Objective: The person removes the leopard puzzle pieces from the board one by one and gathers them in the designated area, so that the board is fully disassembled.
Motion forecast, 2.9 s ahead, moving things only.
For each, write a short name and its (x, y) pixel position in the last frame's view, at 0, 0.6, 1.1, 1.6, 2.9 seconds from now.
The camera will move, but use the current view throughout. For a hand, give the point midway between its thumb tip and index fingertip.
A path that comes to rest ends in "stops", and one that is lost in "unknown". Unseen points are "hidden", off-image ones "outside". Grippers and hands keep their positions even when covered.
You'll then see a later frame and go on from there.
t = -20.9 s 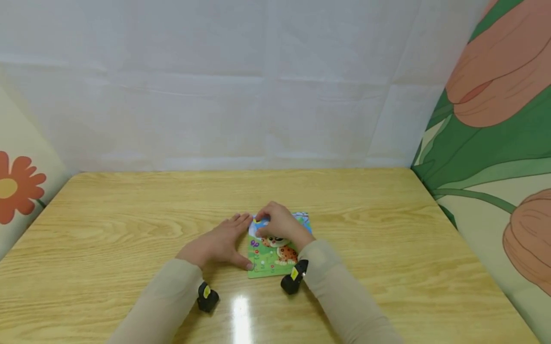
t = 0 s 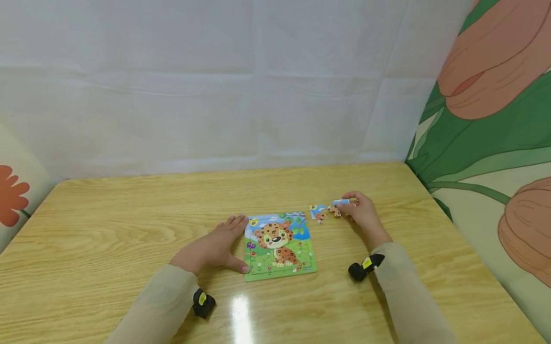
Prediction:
right hand: (321, 202) (321, 204) (320, 194) (300, 198) (270, 220)

